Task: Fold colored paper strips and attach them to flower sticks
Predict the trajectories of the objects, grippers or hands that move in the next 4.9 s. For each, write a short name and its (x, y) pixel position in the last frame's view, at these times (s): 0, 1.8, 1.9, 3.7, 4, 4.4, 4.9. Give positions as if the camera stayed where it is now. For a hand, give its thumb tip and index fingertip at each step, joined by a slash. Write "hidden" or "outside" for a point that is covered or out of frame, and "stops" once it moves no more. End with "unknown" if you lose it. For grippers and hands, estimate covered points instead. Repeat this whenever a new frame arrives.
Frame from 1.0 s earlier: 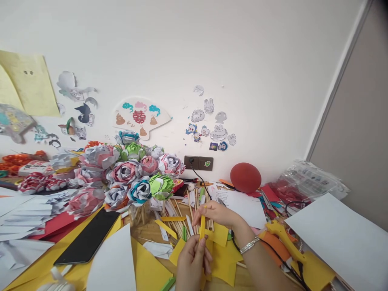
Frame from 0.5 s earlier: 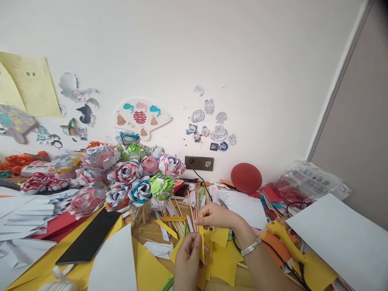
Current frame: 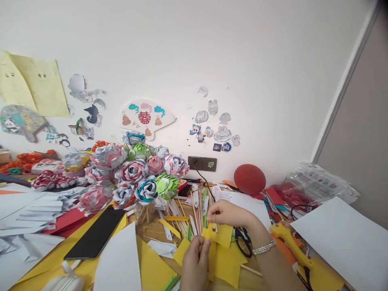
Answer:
folded yellow paper strip: (209, 234) (161, 233) (161, 236) hidden hidden hidden hidden
folded yellow paper strip: (170, 229) (170, 229) (156, 240) hidden hidden hidden hidden
bunch of folded white paper strips: (162, 249) (162, 249) (162, 249) (150, 252) (157, 249) (160, 239) (203, 222)
right hand: (207, 220)/(212, 227) (172, 248)/(162, 242) (172, 251)/(162, 250) (159, 273)/(153, 273) (167, 262)/(162, 264) (177, 241)/(167, 242) (211, 225)/(207, 226)

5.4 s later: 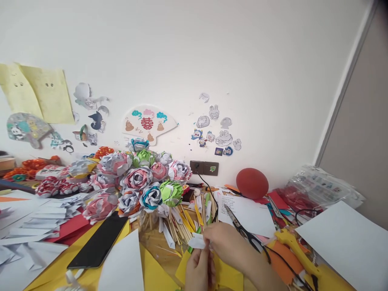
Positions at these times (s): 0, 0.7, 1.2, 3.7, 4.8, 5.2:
bunch of folded white paper strips: (199, 242) (204, 247) (203, 247) (217, 261) (221, 254) (223, 256)
left hand: (211, 242)/(211, 258) (202, 235)/(214, 262) (202, 239)/(213, 263) unknown
right hand: (214, 244)/(207, 249) (215, 249)/(205, 254) (215, 251)/(211, 255) (218, 268)/(221, 269) (219, 234)/(221, 234) (218, 233)/(221, 232)

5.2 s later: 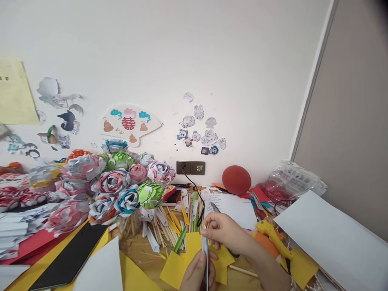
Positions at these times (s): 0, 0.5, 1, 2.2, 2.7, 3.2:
right hand: (201, 232)/(205, 231) (211, 239)/(209, 233) (206, 241)/(202, 233) (210, 246)/(216, 243) (210, 245)/(205, 241) (208, 238)/(204, 238)

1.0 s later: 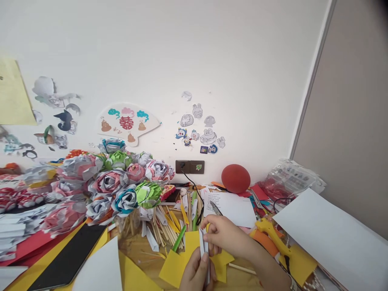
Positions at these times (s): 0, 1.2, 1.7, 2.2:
right hand: (205, 240)/(201, 233) (209, 245)/(215, 242) (209, 244)/(204, 240) (207, 237)/(203, 237)

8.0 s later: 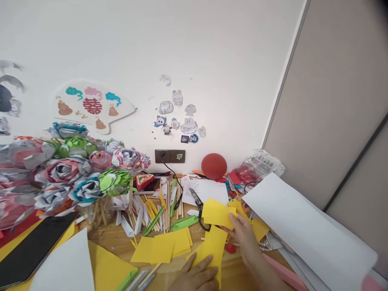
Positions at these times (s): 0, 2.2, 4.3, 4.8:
stack of yellow paper rectangles: (210, 251) (197, 246) (194, 244) (193, 242)
yellow paper rectangles: (154, 250) (154, 250) (192, 206) (201, 247)
left hand: outside/(217, 287) (186, 250)/(184, 233) (184, 257)/(195, 248) (189, 258)/(192, 241)
right hand: (229, 213)/(224, 213) (212, 253)/(204, 231) (207, 213)/(200, 212) (221, 255)/(205, 251)

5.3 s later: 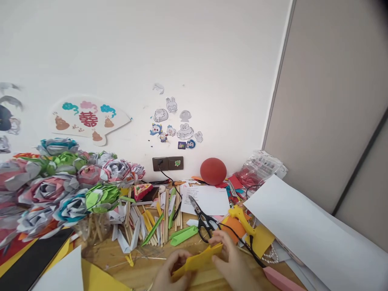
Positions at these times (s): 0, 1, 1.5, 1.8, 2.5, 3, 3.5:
stack of yellow paper rectangles: (197, 261) (195, 282) (200, 272) (199, 265) (187, 251) (186, 252) (187, 254)
left hand: (193, 268)/(193, 261) (189, 264)/(188, 281) (188, 262)/(190, 273) (188, 260)/(189, 257) (180, 248)/(175, 245) (180, 249)/(178, 248) (182, 249)/(179, 249)
right hand: (217, 261)/(211, 234) (214, 270)/(202, 269) (214, 273)/(202, 269) (218, 262)/(207, 257) (226, 247)/(222, 231) (234, 232)/(224, 231) (222, 243)/(222, 231)

